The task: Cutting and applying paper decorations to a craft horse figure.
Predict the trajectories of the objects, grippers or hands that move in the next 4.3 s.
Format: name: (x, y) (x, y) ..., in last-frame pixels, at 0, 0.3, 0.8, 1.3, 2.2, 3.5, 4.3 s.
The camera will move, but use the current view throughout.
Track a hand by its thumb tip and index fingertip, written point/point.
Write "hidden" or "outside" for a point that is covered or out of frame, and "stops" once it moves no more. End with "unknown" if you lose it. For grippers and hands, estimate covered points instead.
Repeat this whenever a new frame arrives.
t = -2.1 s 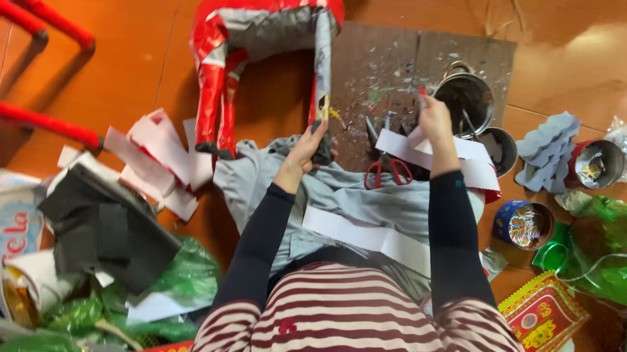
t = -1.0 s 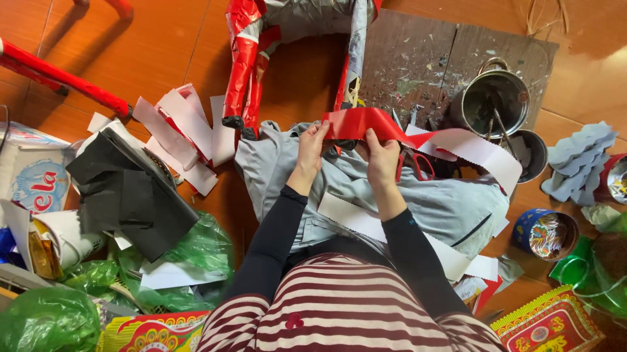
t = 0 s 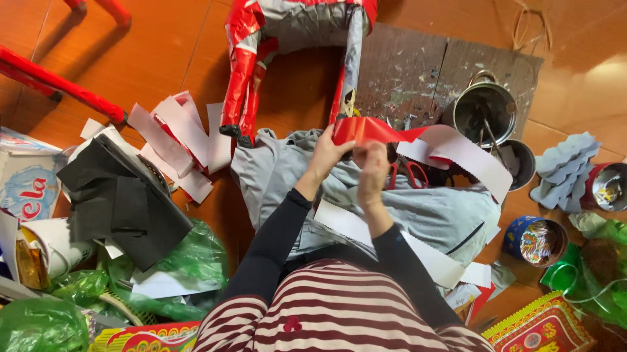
red and grey paper horse: (304, 18) (309, 21) (311, 20) (308, 24) (306, 26) (319, 32) (308, 31)
long glossy red paper strip: (407, 134) (405, 141) (396, 135) (389, 151) (316, 78) (364, 134) (403, 95)
left hand: (356, 141)/(347, 123) (336, 127)/(353, 125) (341, 138)/(327, 113) (329, 156)/(336, 155) (354, 119)/(351, 100) (364, 153)/(343, 119) (360, 120)/(346, 90)
right hand: (375, 144)/(363, 149) (354, 121)/(364, 112) (351, 117)/(340, 119) (348, 121)/(333, 117) (340, 132)/(359, 112) (348, 118)/(339, 120) (361, 123)/(357, 122)

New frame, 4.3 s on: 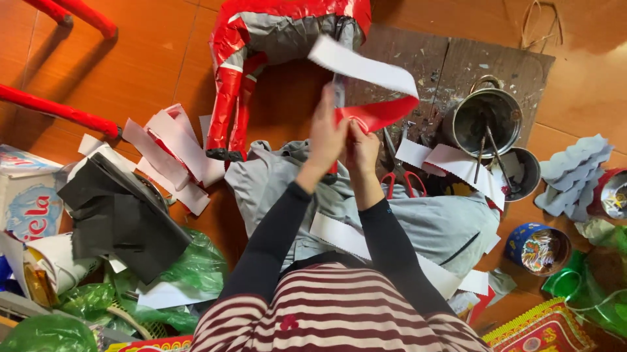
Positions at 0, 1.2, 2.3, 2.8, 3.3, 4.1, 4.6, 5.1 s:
red and grey paper horse: (292, 27) (298, 30) (295, 27) (289, 30) (285, 30) (273, 19) (273, 20) (285, 30)
long glossy red paper strip: (397, 93) (340, 73) (327, 85) (379, 78) (330, 98) (348, 56) (332, 90) (334, 98)
left hand: (350, 121)/(336, 90) (362, 79)/(352, 42) (340, 92)/(310, 58) (362, 82)/(338, 41) (342, 98)/(334, 72) (334, 51)/(319, 32) (342, 66)/(328, 59) (331, 63)/(347, 70)
right hand: (355, 121)/(350, 119) (349, 107)/(360, 99) (345, 82)/(335, 82) (364, 89)/(357, 95) (335, 69)/(333, 83) (357, 55)/(354, 62) (358, 57)/(356, 51) (341, 57)/(344, 46)

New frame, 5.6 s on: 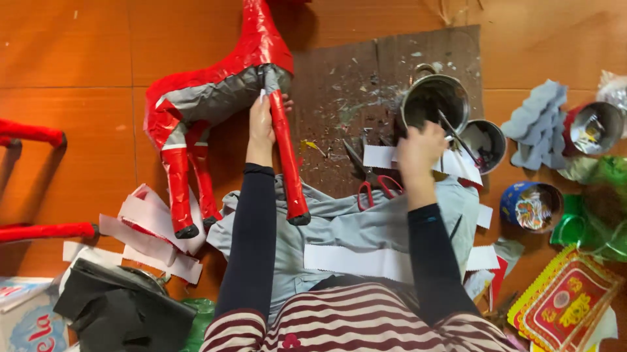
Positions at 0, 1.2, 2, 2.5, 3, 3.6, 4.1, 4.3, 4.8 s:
red and grey paper horse: (218, 90) (232, 85) (225, 83) (225, 94) (218, 131) stops
long glossy red paper strip: (281, 132) (293, 124) (289, 126) hidden hidden hidden hidden hidden hidden
white-backed red paper strip: (446, 161) (446, 161) (446, 161) (446, 161) (425, 162) (380, 226) (403, 252) (445, 280) (447, 294)
white-backed red paper strip: (382, 262) (382, 262) (382, 262) (382, 262) (382, 262) (382, 262) (382, 262) (382, 262) (442, 293)
thin glue brush: (428, 127) (313, 114) (409, 110) (443, 152) stops
left hand: (264, 93)/(278, 90) (248, 90)/(281, 82) (292, 95)/(271, 80) (304, 111)/(283, 77) (238, 217)/(214, 204) (358, 237)/(357, 228) (337, 302)/(342, 273) (345, 297)/(342, 286) (389, 280)/(384, 272)
right hand: (403, 138)/(410, 130) (334, 129)/(321, 114) (417, 135)/(411, 117) (393, 176)/(394, 171) (399, 177)/(404, 163) (396, 259)/(390, 244) (450, 209)/(437, 189) (512, 258)/(522, 236) (536, 299)/(532, 292)

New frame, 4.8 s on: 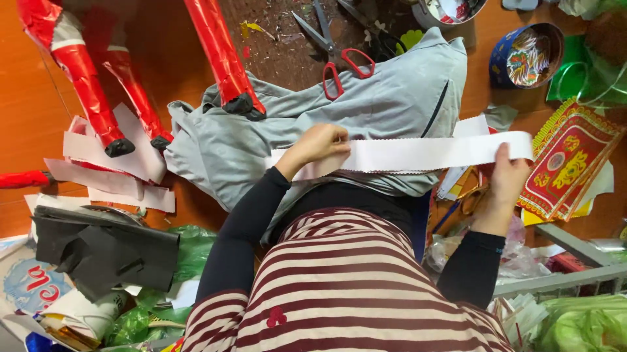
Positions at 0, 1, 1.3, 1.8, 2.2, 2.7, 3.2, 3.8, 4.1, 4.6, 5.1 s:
red and grey paper horse: (113, 10) (113, 10) (113, 10) (113, 10) (113, 10) (113, 10) (113, 10) outside outside outside outside
white-backed red paper strip: (411, 154) (300, 156) (194, 85) (241, 136) (234, 126) (195, 84) (88, 177) (141, 164) stops
white-backed red paper strip: (411, 157) (366, 130) (282, 38) (295, 93) (259, 112) (208, 80) (108, 172) hidden hidden hidden hidden
red-handled scissors: (334, 55) (334, 55) (334, 55) (334, 55) (334, 55) (334, 55) (304, 65) (347, 45) stops
left hand: (348, 149)/(343, 142) (310, 123)/(312, 117) (256, 72)/(216, 25) (244, 72)/(237, 50) (245, 112)/(240, 115) (217, 145)/(180, 118) (97, 187)/(57, 201) (240, 36)/(217, 15) (172, 47)/(146, 3) (132, 64)/(112, 56) (130, 64)/(105, 47)
right hand: (505, 143)/(503, 138) (342, 148)/(334, 106) (296, 68)/(287, 55) (217, 121)/(209, 102) (272, 86)/(246, 34) (187, 82)/(188, 71) (234, 65)/(229, 46) (269, 61)/(260, 53) (214, 18)/(209, 2) (157, 9)/outside (193, 12)/outside

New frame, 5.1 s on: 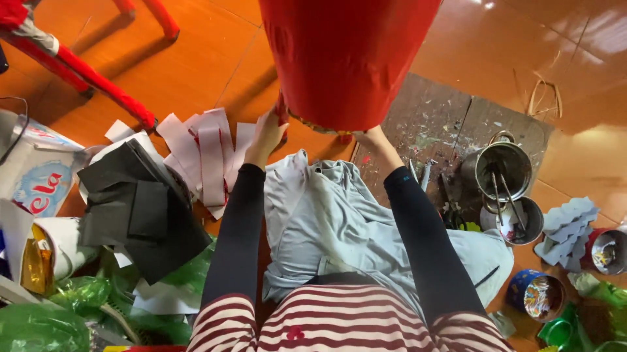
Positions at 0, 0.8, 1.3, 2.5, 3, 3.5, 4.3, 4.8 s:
red and grey paper horse: (338, 64) (285, 26) outside hidden hidden hidden hidden hidden
red-handled scissors: (421, 196) (421, 196) (421, 196) (421, 196) (442, 216) (451, 212) (451, 212) (453, 220)
left hand: (288, 124)/(283, 106) (304, 172)/(303, 173) (301, 173)/(300, 176) (263, 194)/(233, 177) (251, 197)/(232, 188) (220, 222)/(213, 209) (220, 216)/(211, 208) (222, 210)/(221, 212)
right hand: (350, 127)/(349, 117) (295, 73)/(297, 72) (158, 14)/(152, 3) (413, 241)/(415, 232) (437, 235)/(446, 227) (450, 225)/(465, 206) (444, 226)/(458, 207) (450, 236)/(463, 214)

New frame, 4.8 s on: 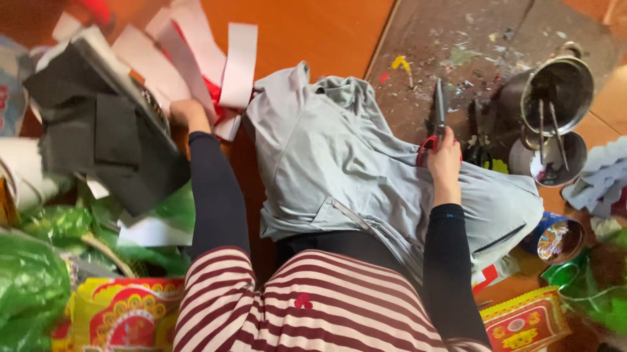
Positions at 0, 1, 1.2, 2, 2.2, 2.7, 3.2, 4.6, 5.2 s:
red-handled scissors: (438, 132) (449, 119) (441, 112) (362, 157) (361, 154) (361, 152) (362, 155) (365, 152) (370, 153)
white paper strip with serrated edge: hidden (161, 82) (140, 50) (365, 104) (369, 113) (374, 115) (373, 115) (381, 122) (390, 130)
left hand: (180, 99)/(180, 102) (163, 94)/(166, 96) (129, 61)/(133, 65) (355, 127)/(357, 92) (359, 132)/(362, 100) (361, 137)/(366, 101) (359, 144)/(366, 105) (373, 124)/(378, 102) (380, 152)/(386, 122)
right hand: (430, 148)/(450, 126) (445, 134)/(467, 126) (437, 125)/(442, 119) (355, 186)/(355, 169) (354, 184)/(355, 167) (354, 181)/(355, 168) (358, 178)/(355, 169) (362, 175)/(359, 165) (368, 177)/(369, 166)

